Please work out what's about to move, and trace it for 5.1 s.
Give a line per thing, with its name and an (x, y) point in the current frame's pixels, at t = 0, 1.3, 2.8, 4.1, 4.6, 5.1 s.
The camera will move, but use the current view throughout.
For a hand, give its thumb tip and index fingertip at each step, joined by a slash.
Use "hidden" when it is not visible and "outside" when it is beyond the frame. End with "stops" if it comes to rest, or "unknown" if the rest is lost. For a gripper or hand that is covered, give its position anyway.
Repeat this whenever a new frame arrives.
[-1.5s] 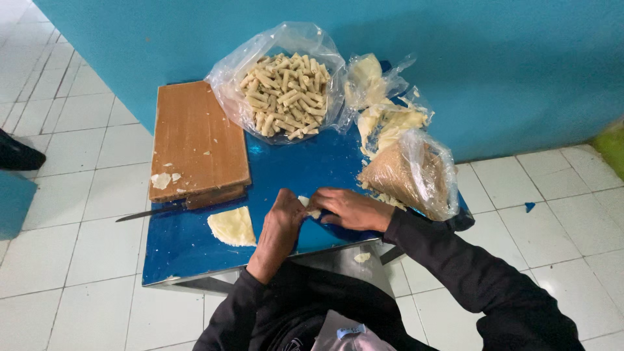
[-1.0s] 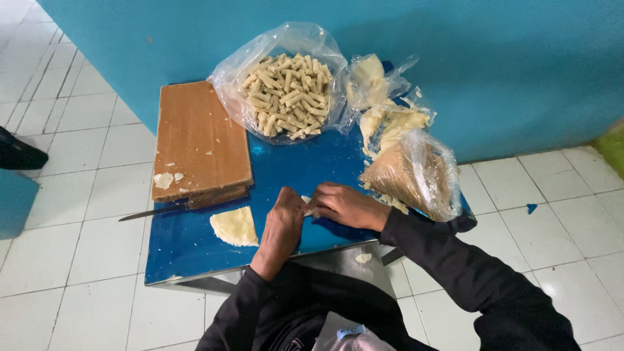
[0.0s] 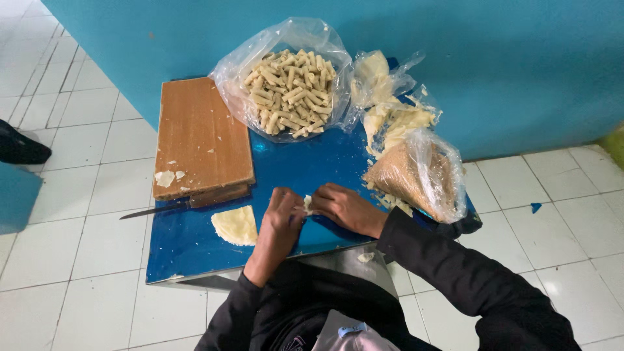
stack of quarter-circle pastry wrappers: (236, 225) (236, 225) (246, 222) (281, 199) (284, 206) (287, 206)
thin pastry wrapper: (307, 205) (307, 205) (305, 187) hidden hidden hidden
left hand: (302, 213)/(301, 202) (305, 211)/(303, 196) (243, 221)/(227, 217) (275, 205)/(277, 186) (285, 207)/(276, 191) (283, 211)/(270, 203)
right hand: (314, 213)/(313, 205) (314, 205)/(312, 199) (313, 192)/(307, 188) (289, 208)/(287, 195) (295, 201)/(295, 201) (297, 198)/(297, 199)

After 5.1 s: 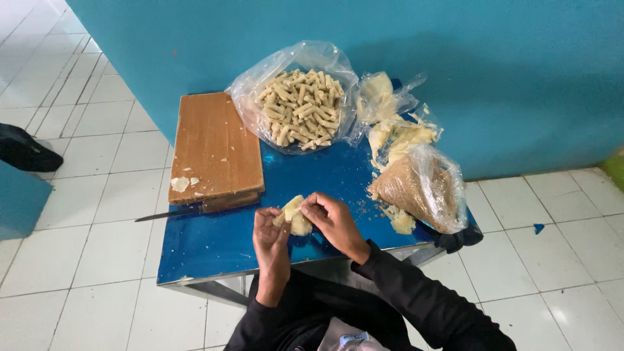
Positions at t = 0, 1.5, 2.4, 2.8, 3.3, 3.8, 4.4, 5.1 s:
stack of quarter-circle pastry wrappers: (293, 215) (250, 229) stops
torn pastry wrapper scrap: hidden hidden hidden hidden (331, 205) hidden hidden (379, 223)
left hand: (290, 220)/(277, 213) (303, 216)/(301, 217) (298, 217)/(294, 210) (306, 217)/(297, 211) (297, 219)/(290, 212) (295, 216)/(294, 203) (297, 217)/(288, 206) (324, 247)/(321, 225)
right hand: (303, 209)/(303, 210) (324, 205)/(318, 209) (325, 207)/(317, 198) (325, 206)/(320, 201) (323, 208)/(329, 193) (362, 206)/(354, 208) (323, 215)/(328, 213) (396, 158)/(383, 158)

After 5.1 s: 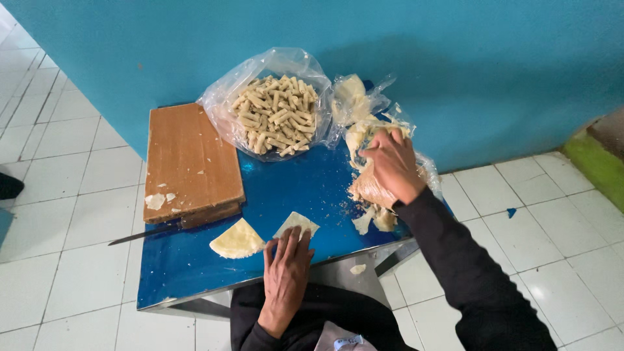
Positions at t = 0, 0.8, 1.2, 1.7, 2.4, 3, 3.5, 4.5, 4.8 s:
left hand: (311, 251)/(306, 230) (307, 257)/(297, 233) (308, 255)/(298, 234) (305, 253)/(296, 230) (278, 236)/(264, 227) (281, 236)/(275, 231) (283, 232)/(281, 225) (301, 241)/(296, 227) (301, 240)/(297, 226)
right hand: (374, 157)/(361, 158) (333, 204)/(313, 209) (324, 218)/(296, 208) (386, 174)/(365, 168) (430, 198)/(423, 194) (421, 198)/(416, 198) (329, 210)/(331, 209) (341, 234)/(324, 230) (321, 223)/(321, 218)

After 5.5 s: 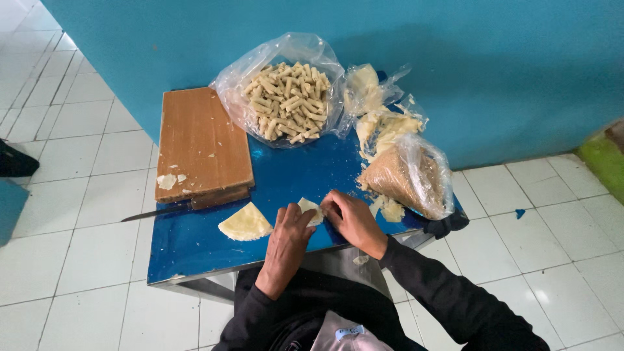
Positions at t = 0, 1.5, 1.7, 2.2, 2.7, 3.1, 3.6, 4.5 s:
stack of quarter-circle pastry wrappers: (246, 223) (246, 223) (246, 223) (246, 223) (246, 223) (246, 223) (249, 222) (271, 203)
thin pastry wrapper: (310, 211) (305, 210) (303, 211) (302, 211) (304, 207) (301, 202) (296, 203) hidden
left hand: (315, 233)/(315, 209) (304, 216)/(301, 216) (305, 221)/(303, 211) (303, 218)/(300, 207) (299, 214)/(299, 201) (280, 206)/(275, 195) (244, 231)/(227, 222) (273, 213)/(271, 205)
right hand: (324, 210)/(326, 206) (312, 219)/(311, 211) (310, 217)/(310, 211) (310, 215)/(309, 209) (318, 210)/(312, 201) (316, 208)/(305, 196) (306, 199)/(300, 193) (284, 210)/(285, 202)

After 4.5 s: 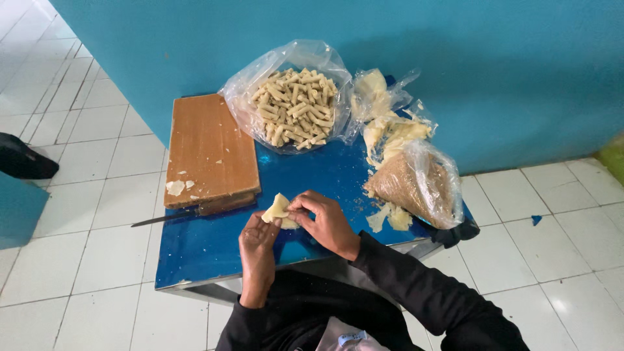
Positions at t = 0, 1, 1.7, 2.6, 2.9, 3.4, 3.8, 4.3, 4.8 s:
stack of quarter-circle pastry wrappers: (277, 210) (249, 228) (247, 234) stops
left hand: (280, 219)/(278, 211) (270, 228)/(266, 209) (311, 234)/(311, 217) (309, 240)/(310, 219) (309, 244)/(313, 224) (309, 243)/(313, 222) (313, 243)/(312, 222) stops
right hand: (290, 216)/(291, 207) (317, 223)/(309, 214) (320, 193)/(323, 189) (326, 220)/(320, 213) (393, 154)/(374, 151) (393, 139)/(392, 138) (365, 173)/(341, 178) (337, 202)/(311, 188) (375, 172)/(362, 173)

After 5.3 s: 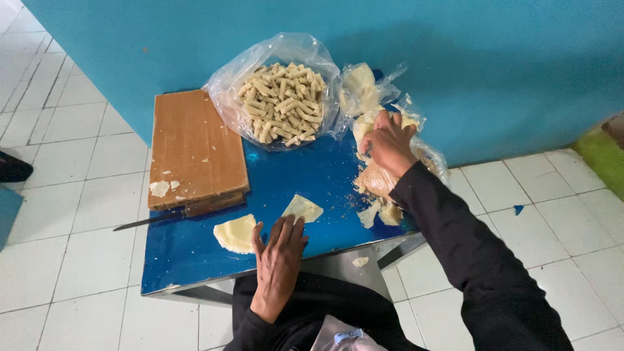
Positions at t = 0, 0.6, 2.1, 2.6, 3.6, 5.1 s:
left hand: (305, 239)/(302, 220) (301, 224)/(299, 217) (289, 217)/(289, 210) (303, 228)/(298, 209) (298, 227)/(310, 206) (299, 221)/(299, 212)
right hand: (372, 150)/(361, 156) (408, 166)/(394, 165) (306, 211)/(308, 209) (340, 220)/(313, 211) (322, 208)/(325, 206) (309, 215)/(305, 207)

